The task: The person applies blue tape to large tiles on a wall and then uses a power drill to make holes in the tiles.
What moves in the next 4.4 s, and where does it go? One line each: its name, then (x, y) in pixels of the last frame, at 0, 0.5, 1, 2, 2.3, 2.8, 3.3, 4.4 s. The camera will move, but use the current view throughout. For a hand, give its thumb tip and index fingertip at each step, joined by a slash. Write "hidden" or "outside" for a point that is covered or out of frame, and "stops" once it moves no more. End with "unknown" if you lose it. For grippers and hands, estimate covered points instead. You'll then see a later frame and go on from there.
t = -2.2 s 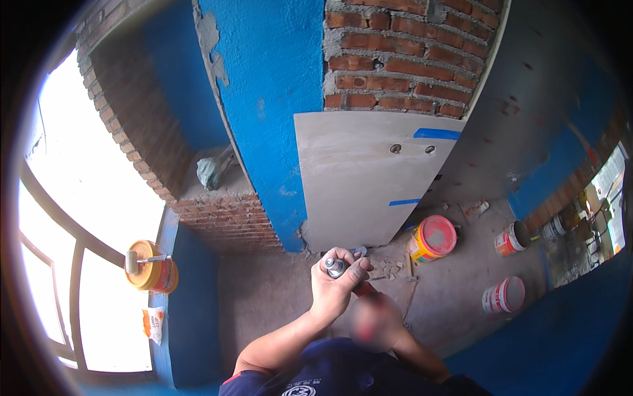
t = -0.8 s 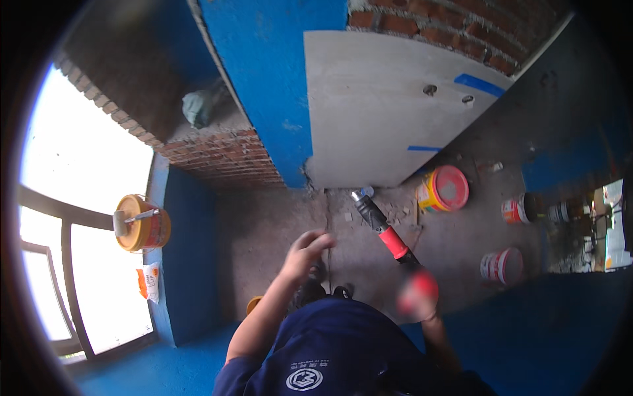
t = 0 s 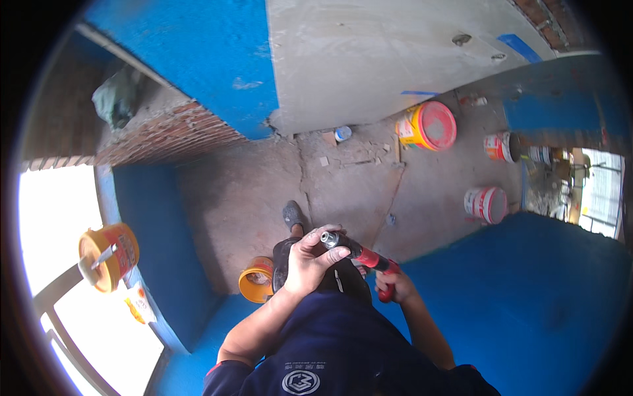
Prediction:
red and black nail gun: (368, 258) (362, 238) (333, 226) (339, 230) (345, 232) (399, 227) (419, 226) (416, 237)
small metal nail: hidden hidden hidden (301, 173) (338, 170) (418, 175) (440, 200) (467, 304)
left hand: (347, 251)/(342, 229) (353, 225)/(355, 215) (291, 190)/(291, 191) (301, 169)/(300, 170) (338, 173)/(340, 168) (420, 181)/(423, 173) (438, 206)/(440, 196) (468, 304)/(469, 299)
right hand: (383, 280)/(379, 276) (350, 253)/(349, 250) (337, 247)/(339, 248) (345, 247)/(347, 248) (347, 256)/(348, 255) (399, 260)/(398, 261) (416, 258)/(416, 255) (403, 216)/(416, 213)

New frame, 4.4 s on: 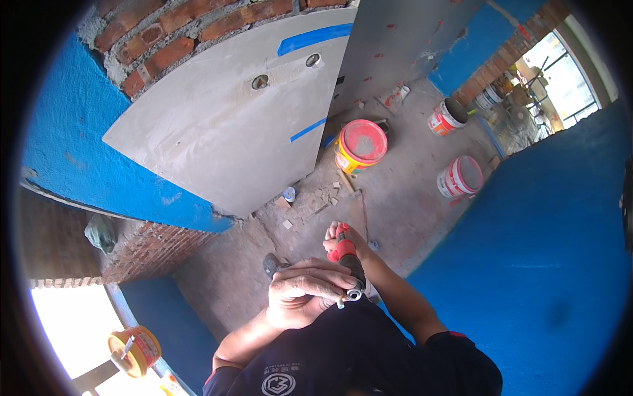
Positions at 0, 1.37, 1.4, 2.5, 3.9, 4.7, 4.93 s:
red and black nail gun: (346, 255) (324, 231) (326, 235) (328, 262) (353, 254) stops
small metal nail: (340, 302) (233, 258) (243, 252) hidden (253, 276) hidden hidden
left hand: (342, 301)/(340, 296) (252, 259)/(247, 241) (257, 259)/(252, 241) (316, 254)/(294, 253) (240, 270)/(252, 265) (259, 294)/(271, 289) (262, 294)/(268, 286)
right hand: (324, 244)/(334, 236) (324, 251)/(327, 248) (324, 253)/(328, 250) (341, 271)/(343, 269) (356, 278)/(358, 271) stops

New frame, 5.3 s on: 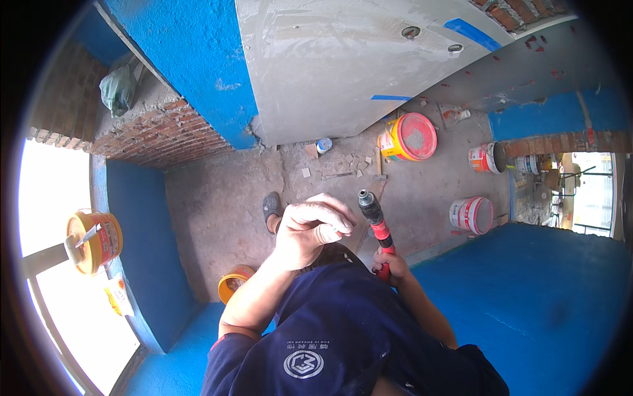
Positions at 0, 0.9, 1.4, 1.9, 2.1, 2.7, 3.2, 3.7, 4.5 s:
red and black nail gun: (381, 232) (374, 234) (367, 236) (368, 232) (365, 229) (325, 225) (314, 236) (303, 218) (304, 223)
left hand: (338, 238)/(346, 231) (214, 213)/(213, 213) (248, 201)/(249, 194) (224, 256)/(219, 253) (256, 298)/(254, 296) (260, 293)/(263, 293) (261, 293)/(265, 293) (256, 277)/(254, 276) (244, 277)/(249, 275)
right hand: (377, 259)/(381, 255) (375, 255)/(379, 253) (372, 262)/(377, 260) (375, 258)/(378, 257) (374, 258)/(379, 255) (354, 242)/(361, 240) (332, 242)/(334, 239) (314, 230)/(315, 229) (311, 235)/(313, 233)

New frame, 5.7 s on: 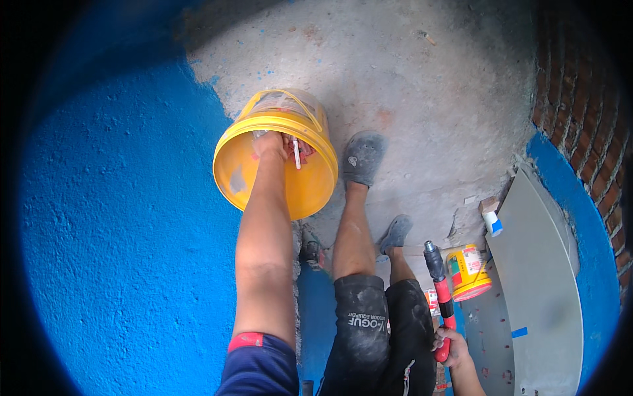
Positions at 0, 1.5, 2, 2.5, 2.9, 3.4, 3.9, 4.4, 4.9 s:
red and black nail gun: (443, 293) (442, 286) (434, 291) (426, 307) (455, 343) (478, 377) outside outside outside
small metal nail: hidden hidden hidden hidden (456, 370) outside hidden hidden hidden
left hand: (275, 122)/(279, 124) (287, 126)/(278, 125) (273, 144)/(273, 142) (327, 260)/(326, 264) (450, 376)/(459, 366) outside unknown
right hand: (442, 331)/(442, 333) (442, 326)/(442, 323) (434, 330)/(434, 330) (424, 343)/(426, 342) (444, 369)/(448, 365) (454, 392)/(451, 390) outside outside outside

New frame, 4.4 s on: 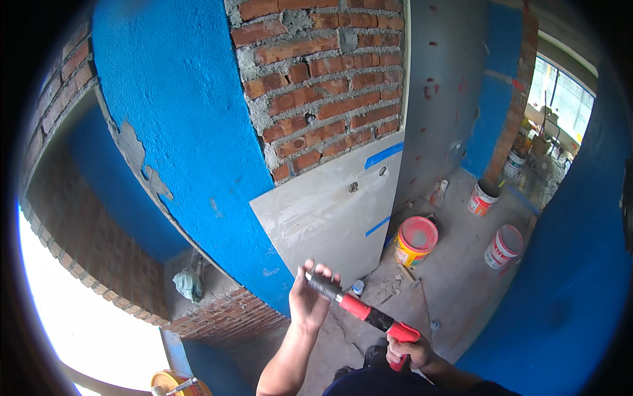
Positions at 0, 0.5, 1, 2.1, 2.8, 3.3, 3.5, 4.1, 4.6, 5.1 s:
red and black nail gun: (360, 310) (336, 210) (331, 201) (311, 198) (311, 192) (314, 192) (344, 263) (394, 361) (398, 347) (379, 356)
left hand: (299, 269)/(311, 263) (310, 190)/(324, 187) (307, 184)/(322, 181) (306, 198)/(330, 209) (327, 214)/(329, 217) (326, 212)/(329, 216) (330, 269)/(339, 261) (369, 343)/(377, 351) (348, 344)/(362, 338) (316, 340)/(333, 341)
right hand: (395, 347)/(392, 341) (356, 251)/(361, 243) (350, 243)/(354, 234) (315, 234)/(318, 232) (323, 236)/(322, 228) (323, 230)/(322, 228) (370, 311)/(370, 298) (422, 376)/(419, 368) (434, 365)/(436, 360) (420, 369)/(417, 362)

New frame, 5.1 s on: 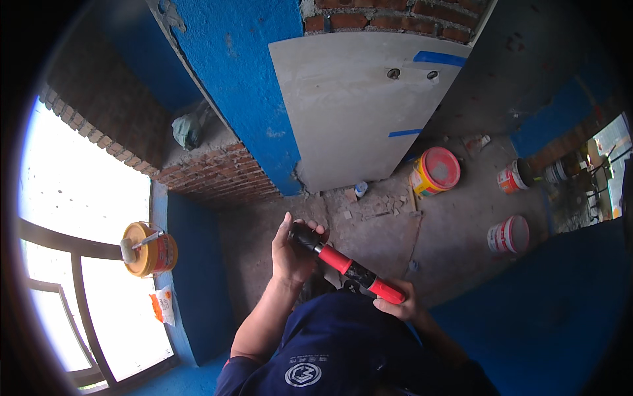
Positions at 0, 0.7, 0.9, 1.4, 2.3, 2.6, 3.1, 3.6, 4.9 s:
red and black nail gun: (343, 264) (348, 248) (351, 249) (354, 247) (358, 244) (357, 242) (347, 232) (336, 222) (329, 250)
left hand: (285, 215)/(302, 224) (277, 195)/(288, 204) (275, 200)/(289, 200) (274, 214)/(287, 200) (282, 207)/(296, 200) (287, 197)/(299, 192) (329, 209)/(351, 218) (342, 201)/(336, 215) (292, 211)/(298, 219)
right hand: (377, 304)/(379, 294) (385, 293)/(387, 288) (389, 293)/(392, 288) (405, 291)/(399, 287) (402, 291)/(397, 284) (400, 289)/(395, 283) (368, 284)/(367, 277) (352, 277)/(353, 264) (361, 288)/(358, 278)

